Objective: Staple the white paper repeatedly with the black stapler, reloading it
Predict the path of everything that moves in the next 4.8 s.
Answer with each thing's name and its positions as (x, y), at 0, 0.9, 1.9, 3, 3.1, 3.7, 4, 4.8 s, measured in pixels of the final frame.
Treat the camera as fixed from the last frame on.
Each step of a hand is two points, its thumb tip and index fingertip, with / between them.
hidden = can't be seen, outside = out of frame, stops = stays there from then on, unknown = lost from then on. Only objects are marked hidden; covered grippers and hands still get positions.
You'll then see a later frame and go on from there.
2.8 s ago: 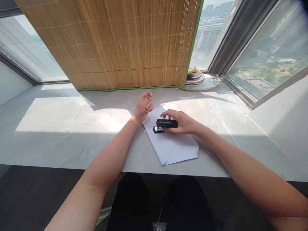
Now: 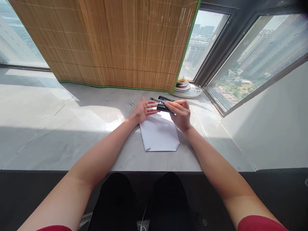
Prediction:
black stapler: (166, 105) (169, 103) (161, 119) (161, 119) (161, 119) (161, 119) (161, 119) (165, 112)
strip of staples: (131, 104) (131, 104) (131, 104) (131, 104) (131, 104) (131, 104) (131, 100) (155, 110)
strip of staples: hidden (151, 104) (159, 106) (185, 109) (184, 104) hidden hidden hidden
left hand: (145, 93)/(154, 103) (153, 102)/(153, 101) (160, 107)/(155, 106) (149, 97)/(148, 101) (139, 97)/(141, 101) (129, 106)/(134, 102) (133, 100)/(136, 101) (154, 109)/(154, 110)
right hand: (167, 108)/(163, 104) (169, 105)/(169, 101) (165, 111)/(160, 108) (187, 98)/(184, 101) (188, 101)/(185, 106) (177, 101)/(174, 105) (159, 122)/(157, 115) (165, 113)/(163, 108)

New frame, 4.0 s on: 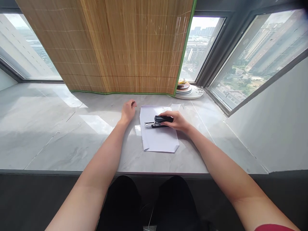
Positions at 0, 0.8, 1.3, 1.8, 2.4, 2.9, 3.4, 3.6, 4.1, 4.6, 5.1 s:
black stapler: (163, 121) (167, 114) (166, 115) (167, 119) (170, 130) (185, 119) (181, 123) (179, 123) (178, 124) (175, 125) (173, 124)
white paper: (159, 131) (159, 131) (159, 131) (159, 131) (159, 131) (164, 135) (162, 143) (158, 143) (159, 146) stops
strip of staples: (133, 105) (156, 113) hidden hidden hidden hidden hidden hidden hidden hidden hidden
left hand: (136, 104)/(138, 105) (156, 111)/(156, 113) (157, 115)/(156, 115) (157, 121)/(158, 122) (163, 132)/(162, 123) (154, 120)/(154, 113) (152, 118)/(155, 118) (158, 123)/(161, 121) (167, 143)/(175, 133) (170, 145)/(176, 133) (170, 145)/(176, 133)
right hand: (161, 124)/(158, 117) (167, 115)/(164, 110) (165, 116)/(163, 112) (166, 120)/(165, 116) (169, 133)/(166, 128) (189, 119)/(184, 114) (183, 122)/(178, 118) (181, 123)/(176, 119) (181, 124)/(175, 120) (178, 124)/(170, 118) (177, 124)/(169, 118)

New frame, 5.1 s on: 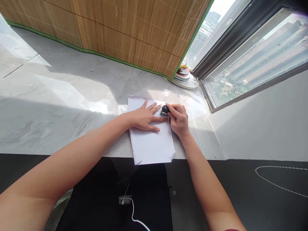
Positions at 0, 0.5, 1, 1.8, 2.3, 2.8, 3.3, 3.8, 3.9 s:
black stapler: (165, 111) (164, 112) (166, 111) (151, 113) (149, 116) (152, 112) (179, 119) stops
white paper: (151, 132) (151, 132) (151, 132) (147, 130) (147, 130) (151, 125) (177, 125) (175, 123) (174, 124)
left hand: (159, 132)/(166, 120) (159, 131)/(166, 120) (158, 131)/(165, 120) (126, 70)/(128, 81) (121, 78)/(124, 89) (46, 93)/(40, 86) (34, 93)/(31, 85) (30, 94)/(14, 83) (31, 95)/(12, 82)
right hand: (171, 112)/(164, 104) (169, 112)/(162, 104) (171, 114)/(163, 105) (149, 116)/(155, 119) (180, 120)/(181, 130) (154, 122)/(154, 115) (202, 118)/(193, 124) (182, 106)/(183, 98) (179, 103)/(179, 95)

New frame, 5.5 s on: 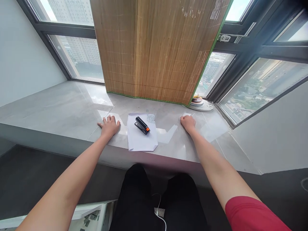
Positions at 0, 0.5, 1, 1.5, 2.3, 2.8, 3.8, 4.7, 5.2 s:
black stapler: (142, 125) (140, 122) (165, 126) (170, 128) (170, 130) (170, 130) (153, 131) (173, 134) (173, 134)
white paper: (142, 133) (142, 133) (166, 136) (170, 137) stops
strip of staples: hidden hidden hidden hidden hidden hidden hidden (146, 126) (173, 120)
left hand: (118, 121)/(114, 117) (117, 121)/(114, 117) (118, 120)/(114, 117) (131, 119)/(134, 119) (155, 120)/(159, 121) (153, 119)/(158, 120) (145, 119)/(152, 117) (144, 116)/(154, 114) (141, 116)/(144, 116)
right hand: (181, 115)/(181, 119) (138, 125)/(139, 119) (166, 131)/(165, 124) (172, 132)/(173, 129) (183, 128)/(179, 132) (185, 129)/(182, 135) (157, 136)/(149, 135) (153, 129)/(152, 128) (172, 122)/(170, 122)

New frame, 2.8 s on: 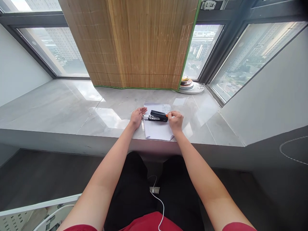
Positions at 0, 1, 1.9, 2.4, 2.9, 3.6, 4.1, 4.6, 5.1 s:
black stapler: (158, 116) (138, 118) (159, 119) stops
strip of staples: hidden hidden (131, 114) (154, 104) (179, 101) stops
left hand: (140, 107)/(145, 108) (132, 109)/(138, 105) (129, 105)/(139, 102) (127, 106)/(129, 105) (125, 109)/(125, 111) (138, 102)/(136, 101) (139, 106)/(140, 106) (142, 111)/(144, 109) (147, 113)/(147, 108)
right hand: (171, 113)/(168, 119) (141, 122)/(134, 122) (137, 116)/(137, 116) (156, 107)/(155, 108) (180, 102)/(178, 103) (178, 113)/(176, 110) (177, 112)/(176, 111) (166, 114)/(163, 113) (161, 122)/(158, 118)

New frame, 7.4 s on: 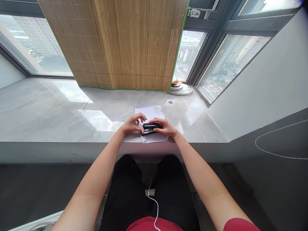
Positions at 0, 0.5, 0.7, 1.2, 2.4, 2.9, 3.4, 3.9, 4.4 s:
black stapler: (151, 128) (164, 113) (175, 112) (173, 114) (170, 114) (169, 115) (169, 115) (168, 115) (176, 112)
white paper: (151, 124) (152, 124) (154, 125) (154, 126) (159, 131) (160, 132) (160, 131) stops
left hand: (147, 133)/(145, 123) (140, 114)/(140, 116) (145, 111)/(146, 111) (150, 105)/(151, 106) (165, 121)/(167, 114) stops
right hand: (153, 132)/(148, 124) (166, 114)/(166, 109) (176, 111)/(177, 107) (174, 113)/(175, 108) (169, 113)/(165, 109) (168, 113)/(164, 109) (168, 114)/(163, 110) (167, 116)/(160, 112) (176, 112)/(176, 106)

